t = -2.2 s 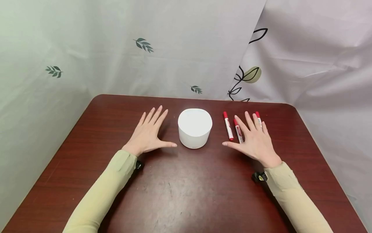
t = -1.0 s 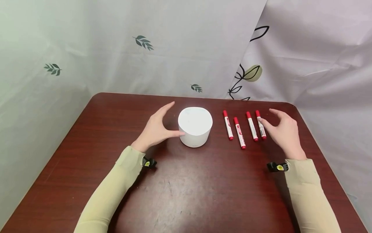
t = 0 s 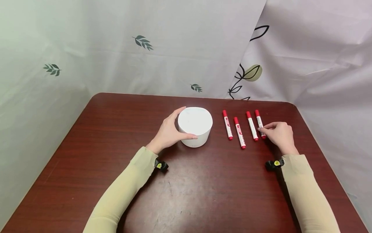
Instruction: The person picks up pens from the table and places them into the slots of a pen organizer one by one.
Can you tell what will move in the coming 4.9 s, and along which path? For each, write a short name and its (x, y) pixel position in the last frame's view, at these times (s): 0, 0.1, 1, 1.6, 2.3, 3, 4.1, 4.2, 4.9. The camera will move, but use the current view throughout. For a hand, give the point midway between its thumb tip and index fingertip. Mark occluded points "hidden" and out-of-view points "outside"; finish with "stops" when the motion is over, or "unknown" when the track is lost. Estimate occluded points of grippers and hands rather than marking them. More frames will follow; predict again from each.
red-capped white marker: (260, 124) (260, 124) (260, 107) (246, 113) (240, 98) (214, 111) (208, 118) (207, 116) (201, 108)
right hand: (262, 129) (262, 129) (265, 112) (252, 113) (243, 94) (214, 105) (208, 111) (209, 109) (227, 109)

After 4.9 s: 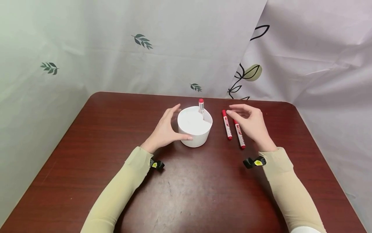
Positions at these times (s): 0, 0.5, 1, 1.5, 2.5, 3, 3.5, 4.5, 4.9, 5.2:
red-capped white marker: (201, 107) (192, 105) stops
red-capped white marker: (252, 126) (252, 126) (252, 126) (252, 126) (252, 125) (254, 118) (247, 114) (242, 100) (229, 102) (217, 112)
right hand: (227, 109) (249, 111) (255, 117) (252, 127) (253, 129) (257, 122) (252, 117) (247, 95) (233, 95) (220, 105)

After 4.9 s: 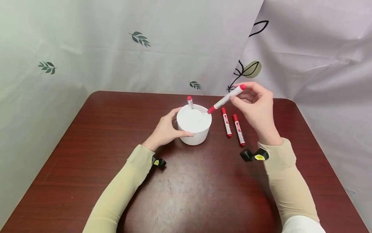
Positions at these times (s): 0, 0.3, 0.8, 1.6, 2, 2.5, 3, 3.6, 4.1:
red-capped white marker: (190, 102) (190, 102) (190, 102) (190, 102) (190, 102) (185, 105) (179, 113) stops
red-capped white marker: (227, 99) (215, 109) (209, 119) (208, 119) (208, 117) (205, 112) (194, 102) stops
right hand: (232, 92) (219, 102) (209, 115) (208, 113) (215, 109) (226, 112) (240, 113) (252, 109) (249, 113)

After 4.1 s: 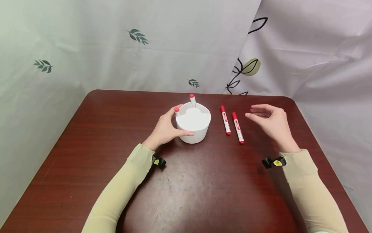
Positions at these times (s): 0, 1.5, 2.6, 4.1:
red-capped white marker: (238, 128) (237, 127) (237, 117) (233, 96)
right hand: (248, 111) (239, 131) (244, 119) (239, 92)

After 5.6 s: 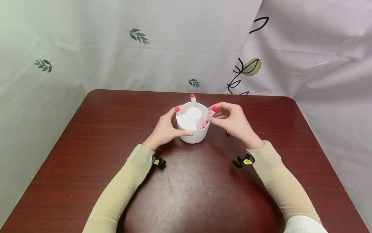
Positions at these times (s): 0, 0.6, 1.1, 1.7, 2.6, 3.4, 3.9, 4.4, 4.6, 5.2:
red-capped white marker: (178, 111) (178, 111) (178, 112) (186, 123) (191, 125) stops
red-capped white marker: (193, 100) (193, 100) (193, 100) (180, 105) stops
red-capped white marker: (227, 134) (227, 134) (227, 134) (227, 134) (227, 134) (227, 120) (238, 116) (241, 110) (244, 109) (248, 105)
right hand: (207, 115) (207, 116) (215, 112) (227, 113) (226, 120) (226, 122) (240, 106) (245, 102) (247, 101) (252, 100)

